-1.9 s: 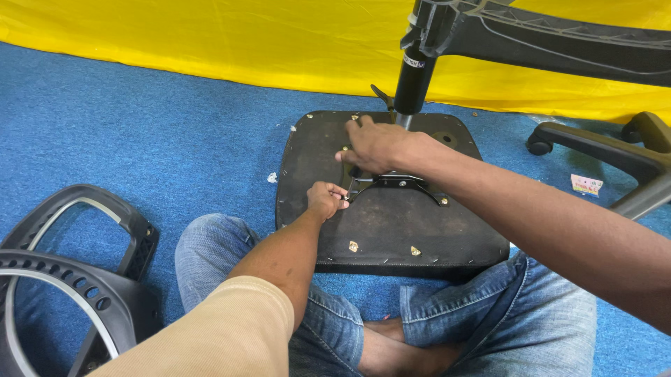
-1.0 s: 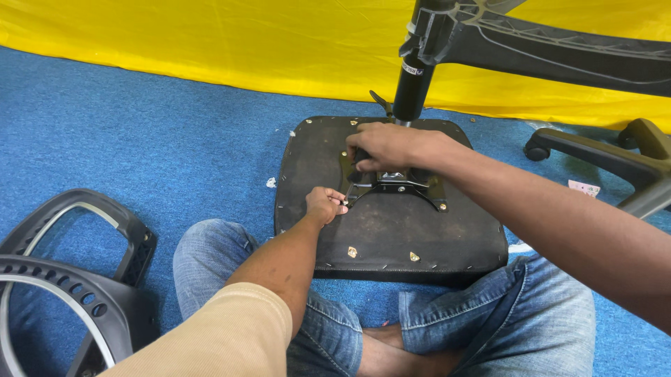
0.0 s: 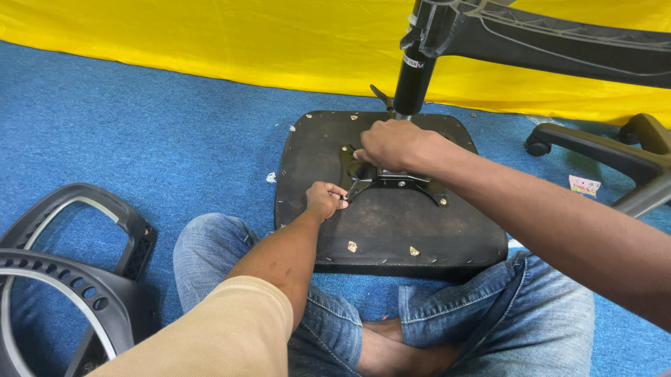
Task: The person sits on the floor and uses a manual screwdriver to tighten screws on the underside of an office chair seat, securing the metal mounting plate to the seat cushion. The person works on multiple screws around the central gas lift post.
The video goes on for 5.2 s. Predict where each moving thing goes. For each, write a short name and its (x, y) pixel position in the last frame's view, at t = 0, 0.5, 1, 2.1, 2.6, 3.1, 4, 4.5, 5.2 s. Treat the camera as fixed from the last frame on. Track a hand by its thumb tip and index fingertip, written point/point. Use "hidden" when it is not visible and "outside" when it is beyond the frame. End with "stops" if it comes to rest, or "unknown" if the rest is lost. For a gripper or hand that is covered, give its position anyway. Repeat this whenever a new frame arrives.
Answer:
black-handled screwdriver: (361, 171) (354, 176) (358, 171) (359, 166) (356, 165) (361, 163) (365, 158) (368, 158) (372, 151)
left hand: (345, 205)/(344, 193) (345, 204)/(345, 193) (345, 204)/(344, 193) (345, 205)/(344, 193) (345, 205)/(343, 194) (345, 206)/(345, 194) (347, 201)/(345, 195) (348, 197)/(349, 189) (329, 192)/(334, 189)
right hand: (358, 159)/(380, 157) (344, 165)/(353, 137) (376, 174)/(355, 157) (373, 166)/(356, 163) (374, 167)/(356, 160) (379, 160)/(361, 156) (382, 156)/(369, 147) (384, 158)/(372, 146) (375, 150)/(379, 128)

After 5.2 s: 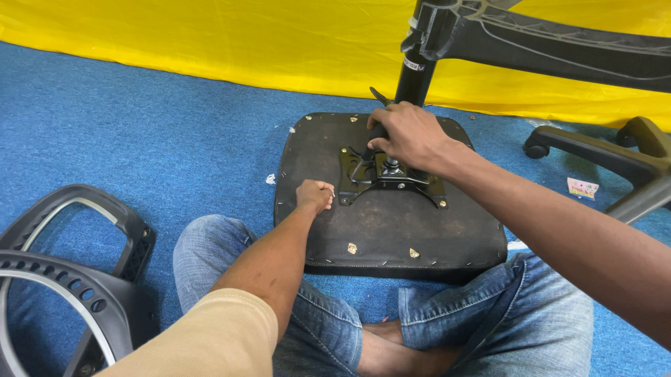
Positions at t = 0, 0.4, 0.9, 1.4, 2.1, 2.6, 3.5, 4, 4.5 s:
black-handled screwdriver: (370, 151) (372, 155) (378, 155) (351, 132) (348, 116) (347, 115) (343, 113) (349, 114) (348, 119)
left hand: (328, 191)/(333, 189) (326, 189)/(331, 185) (343, 210)/(340, 180) stops
right hand: (373, 149)/(378, 127) (374, 155)/(379, 133) (381, 152)/(386, 131) (352, 127)/(358, 109) (346, 109)/(351, 94) (345, 107)/(353, 94) (348, 108)/(338, 98) (344, 104)/(363, 107) (352, 113)/(354, 107)

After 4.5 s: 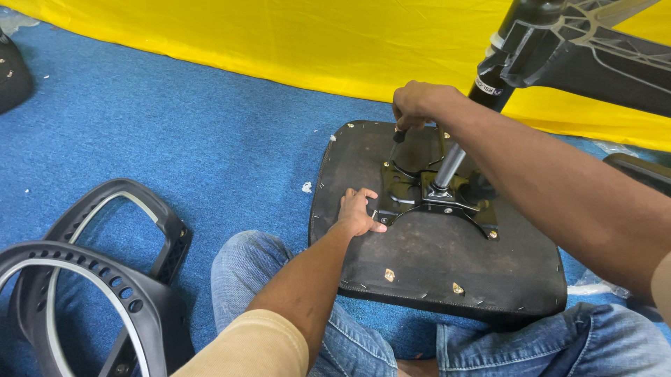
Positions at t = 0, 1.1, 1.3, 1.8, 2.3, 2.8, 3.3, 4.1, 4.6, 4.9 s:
right hand: (404, 130)/(406, 123) (404, 126)/(393, 117) (409, 127)/(395, 119) (407, 135)/(411, 130) (405, 134)/(399, 125) (406, 130)/(401, 124) (404, 130)/(402, 123) (401, 128)/(392, 124) (398, 132)/(397, 127) (401, 140)/(405, 130)

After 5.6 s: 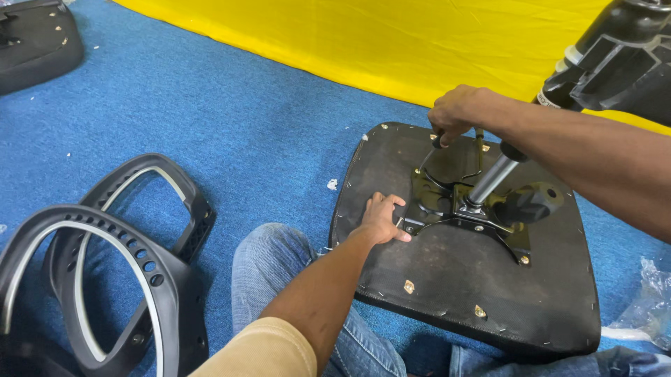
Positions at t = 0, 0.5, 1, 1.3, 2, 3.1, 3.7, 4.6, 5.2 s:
black-handled screwdriver: (437, 141) (430, 146) (433, 151) (434, 150) (423, 150) (438, 152) (435, 149) stops
right hand: (446, 148)/(445, 139) (440, 143)/(443, 133) (444, 165)/(456, 145) (441, 151)/(451, 146) (432, 141)/(440, 138) (445, 158)/(457, 145) (445, 158)/(446, 144) (426, 155)/(428, 133) (434, 154)/(430, 135)

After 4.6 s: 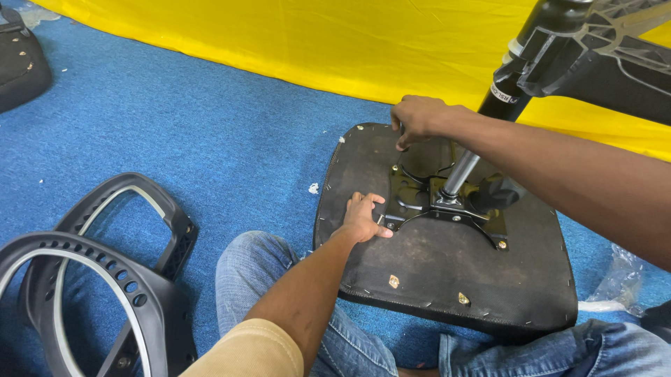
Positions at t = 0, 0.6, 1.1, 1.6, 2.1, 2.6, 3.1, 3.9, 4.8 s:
black-handled screwdriver: (404, 139) (404, 144) (416, 147) (407, 146) (403, 141) (410, 144) stops
right hand: (398, 149)/(398, 128) (405, 147)/(400, 130) (410, 136)/(426, 132) (402, 153)/(413, 121) (412, 148)/(396, 129) (408, 139)/(411, 131) (409, 135)/(425, 130) (414, 146)/(413, 129) (422, 144)/(416, 126)

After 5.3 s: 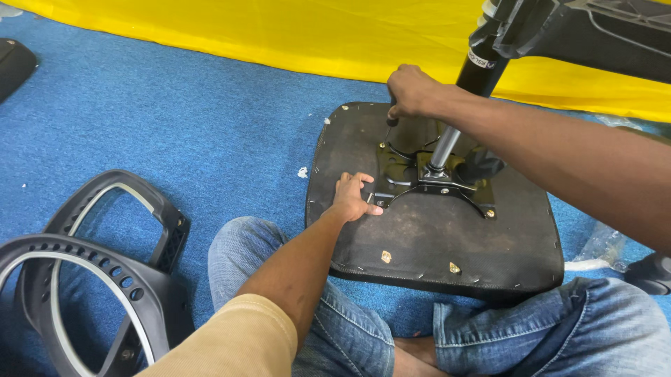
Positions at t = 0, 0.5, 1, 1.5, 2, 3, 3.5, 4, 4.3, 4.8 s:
right hand: (392, 117)/(399, 101) (391, 112)/(384, 94) (394, 110)/(389, 101) (397, 109)/(396, 102) (391, 108)/(395, 97) (391, 115)/(397, 103) (387, 111)/(395, 103) (400, 116)/(391, 104) stops

